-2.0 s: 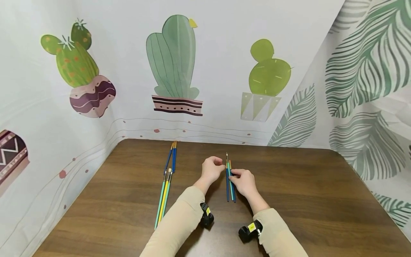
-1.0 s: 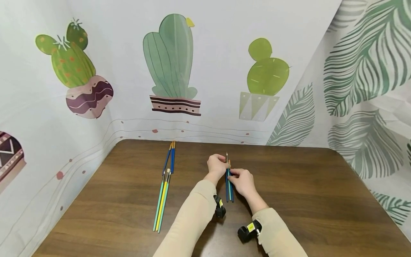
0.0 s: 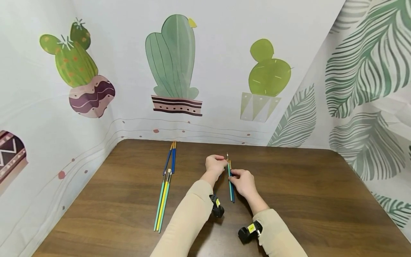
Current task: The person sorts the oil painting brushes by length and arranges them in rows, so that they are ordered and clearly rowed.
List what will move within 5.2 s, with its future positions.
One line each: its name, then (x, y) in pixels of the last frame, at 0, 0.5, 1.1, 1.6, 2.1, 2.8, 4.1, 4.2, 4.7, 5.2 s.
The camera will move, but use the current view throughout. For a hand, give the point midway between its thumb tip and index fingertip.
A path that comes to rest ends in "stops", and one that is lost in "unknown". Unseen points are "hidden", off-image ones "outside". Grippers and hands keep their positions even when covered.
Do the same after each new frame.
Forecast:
short blue paintbrush: (222, 171) (218, 159) (209, 156) (193, 171) (180, 167) (164, 158) (166, 157) stops
left hand: (226, 161) (221, 160) (210, 156) (199, 153) (186, 150) (168, 146) stops

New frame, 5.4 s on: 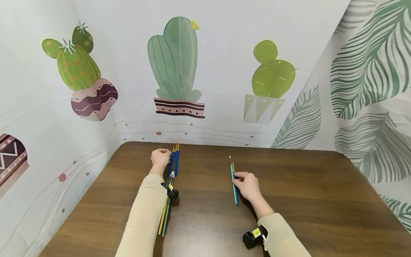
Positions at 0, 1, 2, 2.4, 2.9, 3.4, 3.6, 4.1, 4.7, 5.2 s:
long mint green paintbrush: (232, 181) (233, 180) (233, 180) (232, 180) (232, 180) (231, 180) (230, 178) (227, 177) (227, 177) (222, 177)
left hand: (170, 152) (170, 152) (210, 163) (225, 169) (233, 171) (232, 171) (231, 171) (230, 170) (227, 167) (223, 165)

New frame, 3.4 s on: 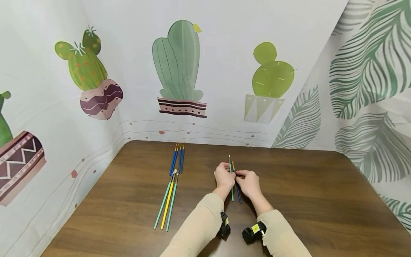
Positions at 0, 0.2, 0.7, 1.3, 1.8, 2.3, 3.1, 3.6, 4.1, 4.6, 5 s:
long mint green paintbrush: (231, 178) (231, 176) (227, 175) (227, 175) (222, 176) (214, 176) (199, 176) (186, 177) (170, 182) (161, 189) (162, 196)
left hand: (232, 169) (231, 170) (231, 168) (227, 166) (224, 164) (216, 163) (201, 163) (188, 164) (174, 168) (165, 175) (165, 182)

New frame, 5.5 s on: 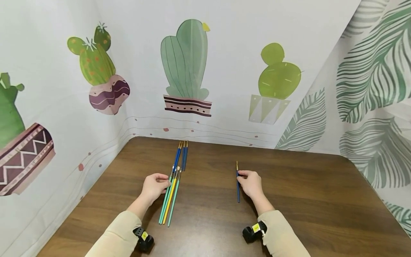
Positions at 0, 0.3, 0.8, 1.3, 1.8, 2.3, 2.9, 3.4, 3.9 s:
short blue paintbrush: (238, 182) (238, 182) (238, 182) (236, 174) (236, 172) (232, 169) (215, 166) (199, 163) (191, 159)
right hand: (239, 175) (239, 175) (238, 175) (235, 174) (237, 173) (235, 166) (216, 158) (200, 155) (192, 153)

